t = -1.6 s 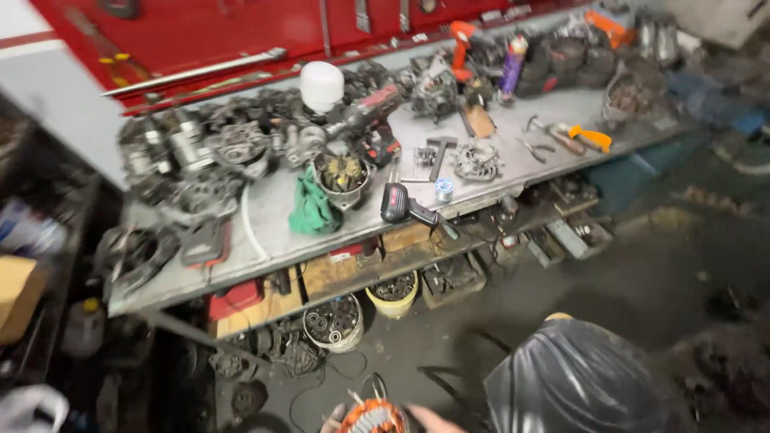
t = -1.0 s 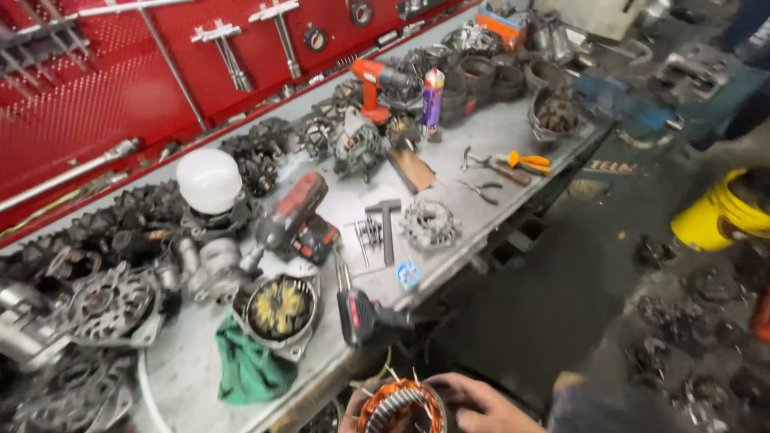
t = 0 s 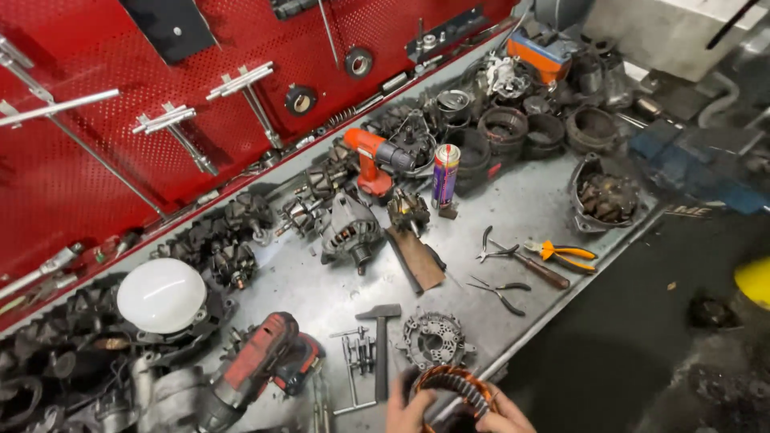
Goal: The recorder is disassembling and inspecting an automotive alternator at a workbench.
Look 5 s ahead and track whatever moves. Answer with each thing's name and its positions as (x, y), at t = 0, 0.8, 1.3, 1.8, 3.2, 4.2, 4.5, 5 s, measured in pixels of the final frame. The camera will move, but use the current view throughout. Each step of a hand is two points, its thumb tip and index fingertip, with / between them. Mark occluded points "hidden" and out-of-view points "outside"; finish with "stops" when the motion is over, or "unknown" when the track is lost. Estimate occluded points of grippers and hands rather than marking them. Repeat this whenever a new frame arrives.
copper-wound stator ring: (452, 399) (493, 284) (472, 290) (510, 309) (503, 331) (638, 373) (601, 370) (514, 361)
black soldering gun: (321, 415) (321, 415) (321, 415) (313, 408) (299, 396) (304, 385) stops
left hand: (430, 401)/(416, 371) (476, 312)/(457, 290) (467, 366)/(458, 356) (371, 415)/(324, 427) (346, 432)/(310, 413) outside outside (521, 386)/(484, 362)
right hand: (482, 423)/(471, 387) (508, 303)/(504, 291) (495, 293)/(489, 288) (531, 319)/(519, 315) (532, 348)/(513, 345) (670, 415)/(610, 368) (645, 405)/(610, 385) (539, 393)/(538, 339)

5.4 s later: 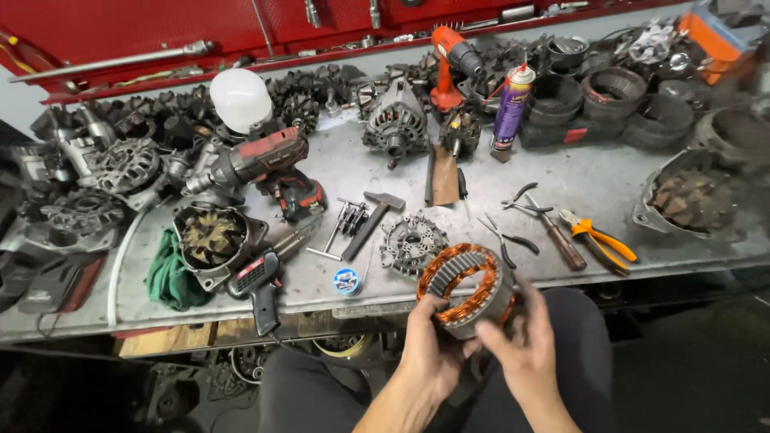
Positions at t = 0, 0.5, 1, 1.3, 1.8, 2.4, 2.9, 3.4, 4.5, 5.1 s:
copper-wound stator ring: (467, 290) (440, 233) (425, 249) (427, 226) (480, 156) (467, 172) (455, 184) (447, 199) (427, 210) (418, 216)
slotted aluminium alternator end housing: (414, 245) (414, 245) (414, 245) (414, 245) (407, 221) (387, 187) stops
left hand: (441, 300)/(460, 289) (430, 252)/(419, 241) (394, 237)/(392, 222) (419, 241)/(414, 223) (421, 269)/(415, 221) (418, 220)/(406, 186) (422, 167)/(418, 150) (420, 163)/(423, 151) (425, 170)/(417, 160) (425, 168)/(415, 167)
right hand: (482, 332)/(515, 274) (504, 198)/(471, 178) (493, 137)/(465, 120) (509, 140)/(480, 120) (526, 152)/(493, 132) (517, 138)/(488, 154) (507, 152)/(474, 161) (496, 168)/(461, 173) (474, 182)/(437, 182) (465, 182)/(419, 183)

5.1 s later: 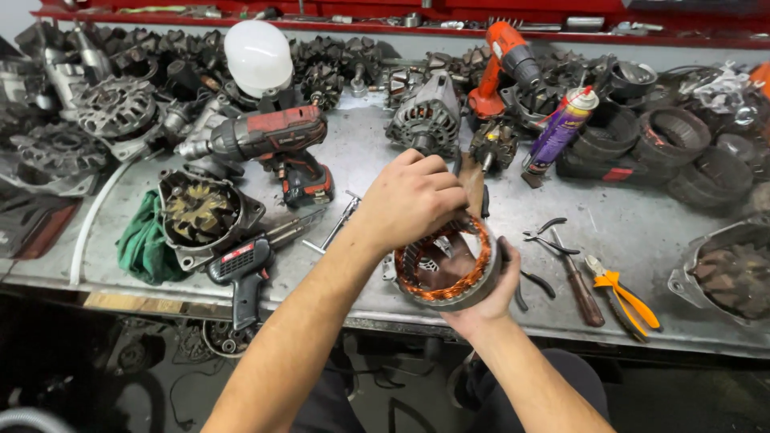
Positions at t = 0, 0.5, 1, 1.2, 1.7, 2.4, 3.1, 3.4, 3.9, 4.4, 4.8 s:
copper-wound stator ring: (448, 261) (451, 260) (438, 277) (437, 279) (449, 264) (476, 254) (481, 253) (489, 257) (491, 262) (498, 261) (500, 256)
left hand: (468, 205)/(455, 200) (474, 245)/(478, 221) (480, 232)/(466, 235) (476, 243)/(460, 237) (464, 253)/(459, 246) (480, 230)/(476, 245) (501, 263)/(492, 244) (496, 248)/(487, 237) (495, 245)/(492, 238) (511, 244)/(508, 233) (509, 251)/(516, 242)
right hand: (516, 234)/(457, 220) (512, 237)/(476, 244) (500, 242)/(444, 231) (500, 246)/(447, 233) (501, 244)/(458, 230) (534, 240)/(495, 223) (530, 239)/(495, 222) (541, 245)/(504, 229) (540, 246)/(504, 232) (553, 246)/(512, 228) (569, 249)/(527, 229)

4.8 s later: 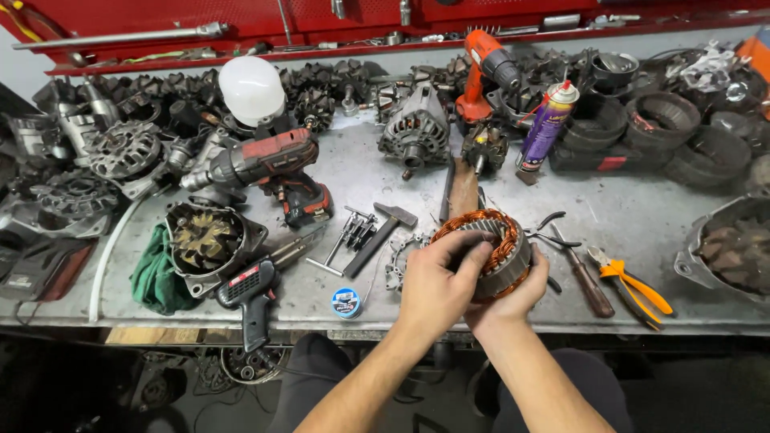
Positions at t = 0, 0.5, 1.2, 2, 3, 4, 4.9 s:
copper-wound stator ring: (481, 255) (507, 240) (561, 221) outside (661, 399) outside outside
slotted aluminium alternator end housing: (403, 263) (429, 263) (440, 228) (592, 365) (584, 385) outside outside
left hand: (485, 249)/(492, 240) (437, 286)/(428, 245) (426, 243)/(435, 227) (551, 336)/(585, 344) (603, 401)/(588, 385) outside/(558, 355) outside
right hand: (547, 242)/(509, 227) (578, 234)/(539, 221) (631, 232)/(593, 202) outside (663, 387)/(708, 336) outside/(643, 366) outside

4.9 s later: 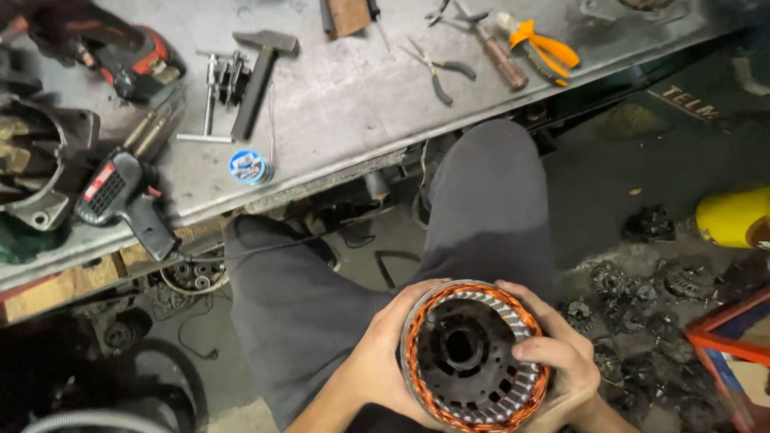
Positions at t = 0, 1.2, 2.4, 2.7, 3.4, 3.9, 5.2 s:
copper-wound stator ring: (474, 356) (493, 351) (506, 352) (503, 353) (494, 348) (480, 352) (534, 364)
left hand: (456, 414)/(446, 285) (466, 403)/(436, 296) (470, 404)/(445, 302) (469, 406)/(442, 302) (469, 411)/(436, 292) (452, 401)/(435, 278) (483, 406)/(483, 314)
right hand: (479, 398)/(518, 346) (520, 398)/(537, 341) (544, 364)/(546, 340) (525, 365)/(540, 336) (510, 370)/(528, 334) (497, 404)/(519, 347) (547, 406)/(566, 339)

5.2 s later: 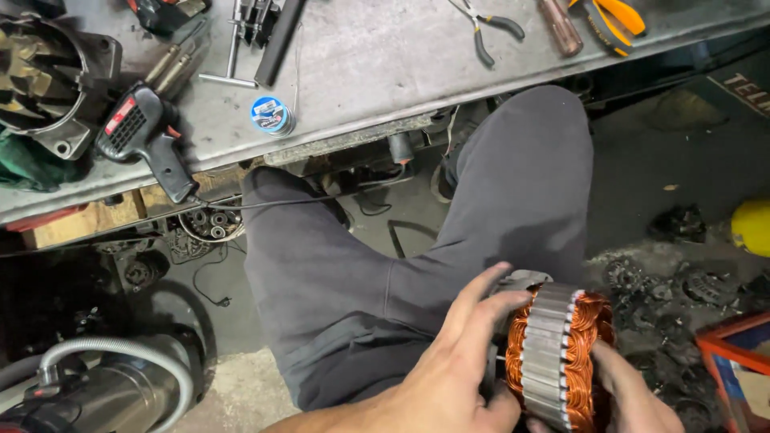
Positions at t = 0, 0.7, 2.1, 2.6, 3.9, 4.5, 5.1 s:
copper-wound stator ring: (561, 358) (601, 358) (601, 360) (609, 364) (598, 360) (601, 355) (602, 353)
slotted aluminium alternator end housing: (505, 327) (525, 358) (527, 351) (530, 352) (517, 352) (521, 344) (545, 354)
left hand: (511, 393)/(525, 298) (493, 397)/(544, 322) (511, 406)/(547, 328) (501, 411)/(550, 339) (500, 370)/(537, 321) (495, 389)/(544, 308) (515, 422)/(565, 303)
right hand: (562, 403)/(591, 339) (570, 410)/(631, 334) outside/(587, 350) (604, 432)/(590, 359) (635, 418)/(633, 331) (683, 381)/(672, 310) (630, 359)/(601, 330)

